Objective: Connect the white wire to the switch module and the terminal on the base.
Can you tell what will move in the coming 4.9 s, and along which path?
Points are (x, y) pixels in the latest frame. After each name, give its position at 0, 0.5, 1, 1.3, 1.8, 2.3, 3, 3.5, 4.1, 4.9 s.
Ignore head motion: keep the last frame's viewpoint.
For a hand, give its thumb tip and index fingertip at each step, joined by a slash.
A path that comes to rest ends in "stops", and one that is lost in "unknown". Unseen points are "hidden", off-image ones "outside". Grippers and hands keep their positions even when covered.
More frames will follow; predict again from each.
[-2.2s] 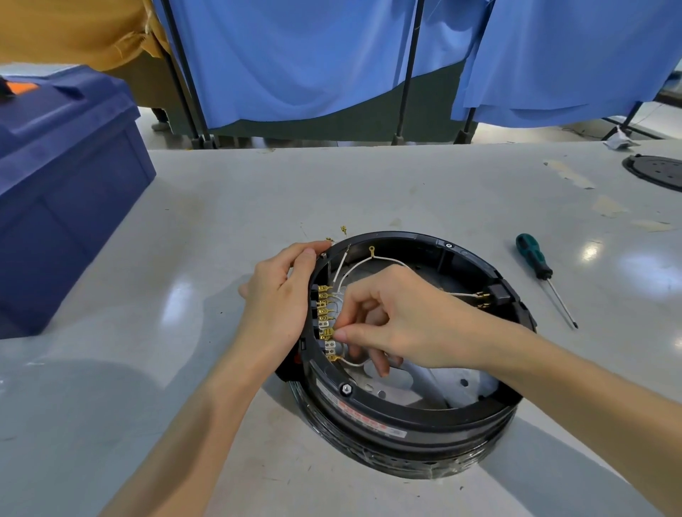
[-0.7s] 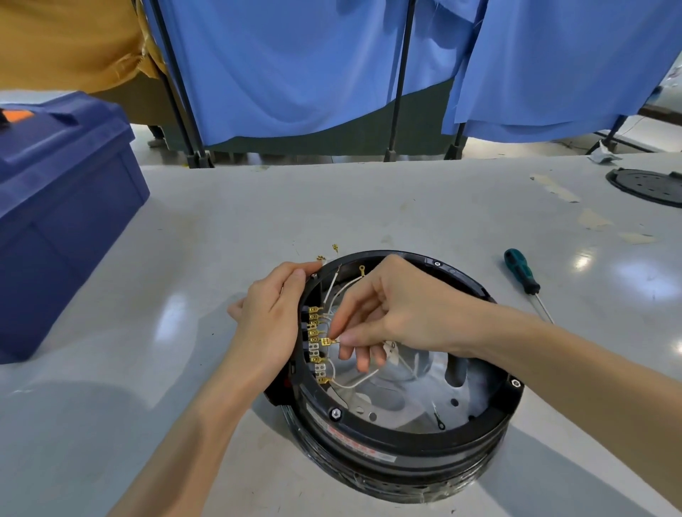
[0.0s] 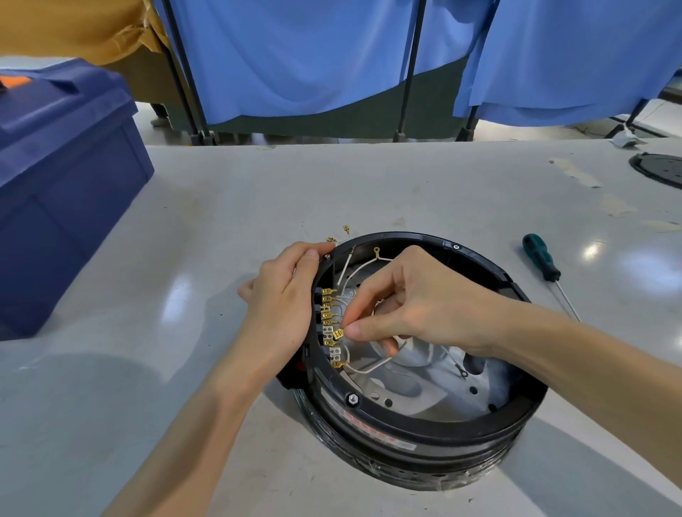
round black appliance base: (416, 362) (416, 363) (417, 362) (417, 361) (419, 362) (416, 361) (420, 360) (423, 359) (428, 357) (437, 350)
single white wire with ring terminal: (442, 350) (425, 356) (425, 347) (423, 349) (413, 344) (406, 330) (371, 308) (440, 377) (427, 331) (427, 331)
left hand: (308, 246)/(342, 244) (308, 246)/(341, 246) (308, 246)/(340, 245) (309, 246)/(341, 245) (309, 249)/(342, 245) (302, 240)/(336, 252) (301, 242)/(336, 263) (305, 237)/(339, 264) (318, 296)/(337, 273) (321, 255)/(318, 234)
right hand: (344, 335)/(349, 332) (343, 309)/(354, 318) (346, 317)/(350, 323) (344, 316)/(350, 322) (337, 315)/(344, 326) (333, 317)/(337, 320) (339, 311)/(340, 312) (342, 305)/(343, 313) (373, 246)/(366, 223) (393, 251)/(376, 243)

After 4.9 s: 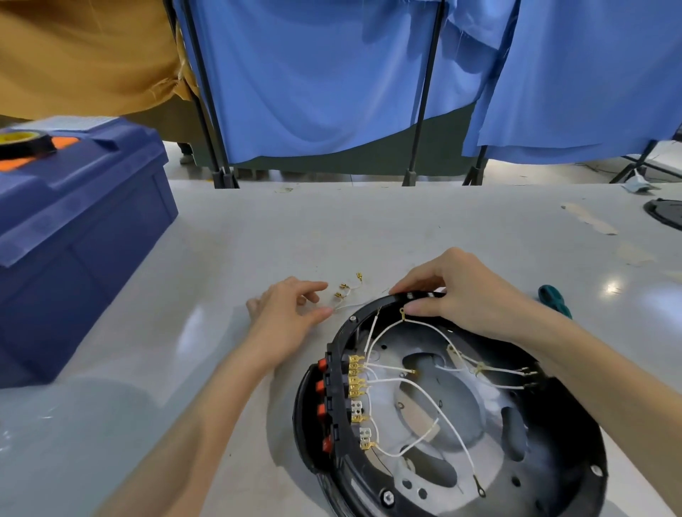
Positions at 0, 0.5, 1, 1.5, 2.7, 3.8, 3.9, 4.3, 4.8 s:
white wire harness with several brass connectors: (347, 296) (363, 289) (404, 238) (465, 341) (412, 395) (407, 383) (408, 381) (406, 391) (401, 398)
left hand: (334, 304)/(331, 283) (355, 297)/(347, 302) (404, 252)/(393, 259) (359, 279)/(371, 273) (349, 316)/(353, 290) (345, 323)/(349, 291) stops
right hand: (406, 305)/(389, 296) (402, 293)/(396, 299) (393, 244)/(388, 256) (426, 302)/(434, 322) (380, 360)/(384, 357) (384, 357)/(386, 356) (384, 355)/(389, 354) (383, 372)/(386, 366) (381, 386)/(378, 378)

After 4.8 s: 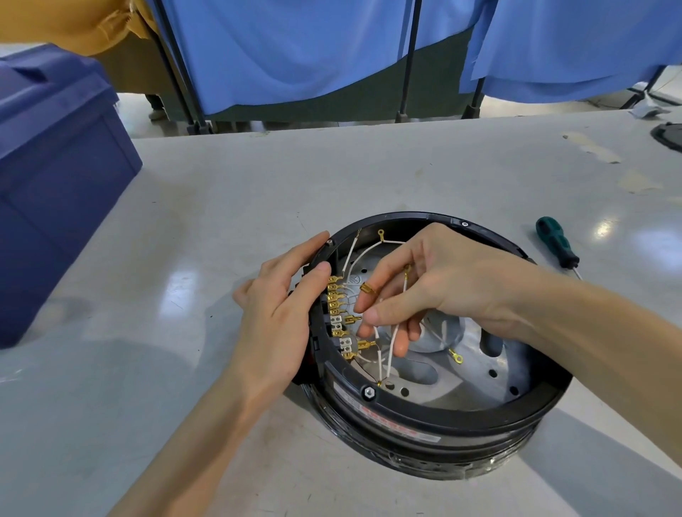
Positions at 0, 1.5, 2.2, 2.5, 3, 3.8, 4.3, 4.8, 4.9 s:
white wire harness with several brass connectors: (379, 330) (397, 262) (398, 240) (395, 247) (391, 248) (380, 265) (381, 275) (403, 253) (413, 243)
left hand: (323, 264)/(330, 229) (361, 263)/(360, 267) (372, 273)/(365, 285) (373, 268)/(366, 285) (376, 276)/(370, 293) (364, 260)/(362, 272) (327, 257)/(342, 247) (325, 270)/(341, 248) (324, 264)/(337, 240)
right hand: (365, 326)/(363, 318) (392, 253)/(390, 247) (389, 230)/(379, 244) (387, 245)/(378, 253) (380, 291)/(380, 298) (377, 291)/(376, 304) (382, 307)/(381, 306) (395, 295)/(394, 274) (410, 272)/(410, 241)

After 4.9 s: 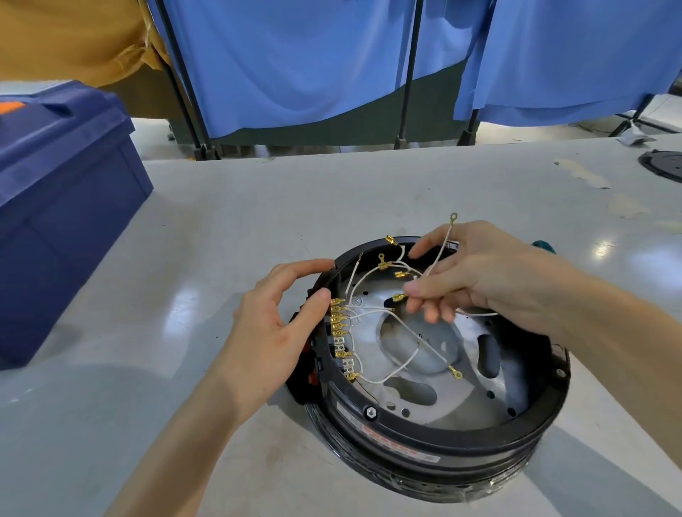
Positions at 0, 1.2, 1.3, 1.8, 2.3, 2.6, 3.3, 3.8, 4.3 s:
round black appliance base: (432, 369) (431, 348) (430, 344) (427, 357) (425, 364) stops
single white wire with ring terminal: (409, 329) (409, 329) (409, 329) (409, 329) (437, 350) (423, 337) (451, 379) (347, 349) (445, 369)
white wire harness with several brass connectors: (411, 269) (396, 229) (386, 229) stops
left hand: (327, 288)/(340, 265) (344, 250)/(354, 247) (345, 249)/(356, 245) (333, 250)/(351, 247) (343, 259)/(350, 250) (342, 259)/(350, 251) (340, 253)/(349, 246) stops
right hand: (409, 295)/(409, 265) (402, 234)/(423, 250) (414, 227)/(423, 240) (337, 303)/(337, 297) (336, 289)/(338, 299) (378, 301)/(386, 316) (359, 340)/(378, 356) (346, 338)/(374, 354) (349, 333)/(366, 364)

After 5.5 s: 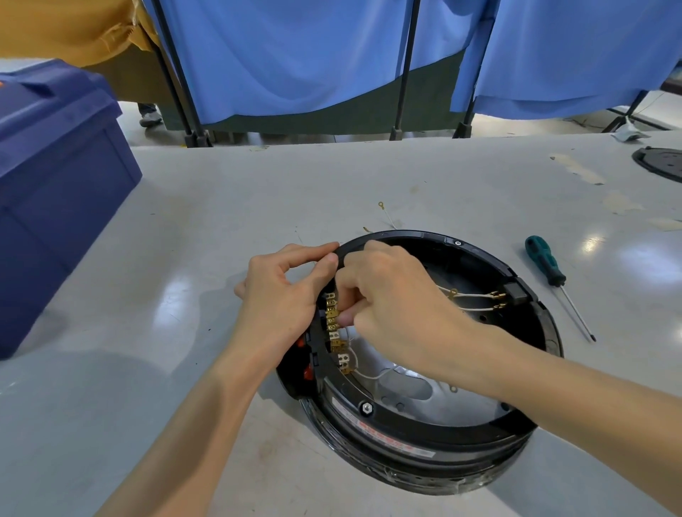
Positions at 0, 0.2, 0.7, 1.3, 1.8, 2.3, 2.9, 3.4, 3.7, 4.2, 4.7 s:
round black appliance base: (423, 361) (422, 362) (422, 360) (424, 360) (424, 360) (417, 361) (418, 343) (418, 342) (412, 354) stops
single white wire with ring terminal: (448, 385) (458, 370) (372, 358) (353, 365) (384, 367) (416, 368) stops
white wire harness with several brass connectors: (380, 222) (380, 222) (380, 222) (380, 222) (380, 222) (380, 222) (380, 222) (395, 170) (401, 174) (394, 240) (420, 232)
left hand: (335, 251)/(344, 241) (335, 249)/(344, 241) (337, 247)/(345, 240) (335, 250)/(347, 244) (327, 248)/(344, 243) (333, 242)/(344, 250) (365, 223)/(375, 243) (362, 219)/(366, 223) (367, 203)/(360, 181) (383, 211)/(381, 208) (386, 201)/(384, 220)
right hand: (352, 311)/(351, 313) (368, 295)/(364, 301) (373, 367)/(374, 367) (360, 363)/(361, 370) (355, 357)/(359, 365) (407, 249)/(408, 243) (387, 236)/(392, 226) (396, 172)/(405, 178) (396, 170)/(400, 182) (397, 255)/(400, 243) (430, 250)/(404, 224)

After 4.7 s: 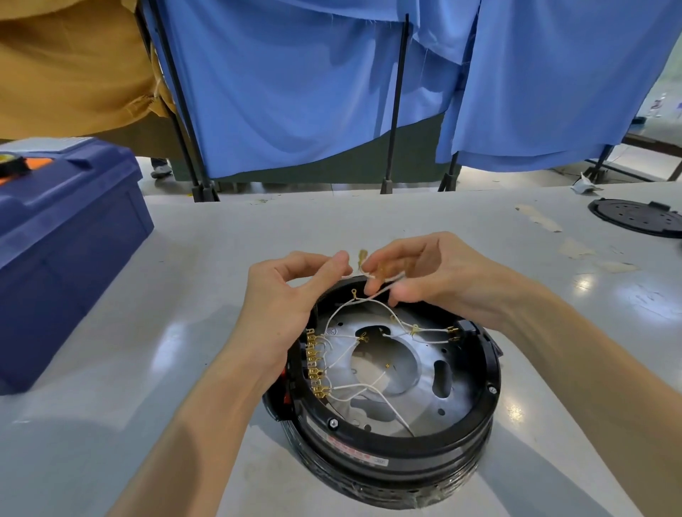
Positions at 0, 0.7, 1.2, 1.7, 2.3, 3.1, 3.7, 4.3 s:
round black appliance base: (385, 387) (385, 387) (392, 391) (396, 392) (398, 393) (396, 389) stops
white wire harness with several brass connectors: (371, 279) (403, 290) (353, 339) (342, 341) (332, 347) (344, 336) (341, 353) (339, 357)
left hand: (348, 255)/(349, 270) (353, 313)/(351, 304) (306, 293)/(317, 281) (304, 294)/(318, 286) (304, 295)/(322, 287) (314, 309)/(287, 345) (309, 305)/(293, 344) (286, 305)/(283, 349)
right hand: (383, 293)/(365, 272) (378, 262)/(360, 272) (332, 333)/(344, 346) (319, 331)/(327, 343) (311, 333)/(317, 339) (329, 319)/(339, 313) (327, 347)/(325, 349) (326, 349)/(327, 348)

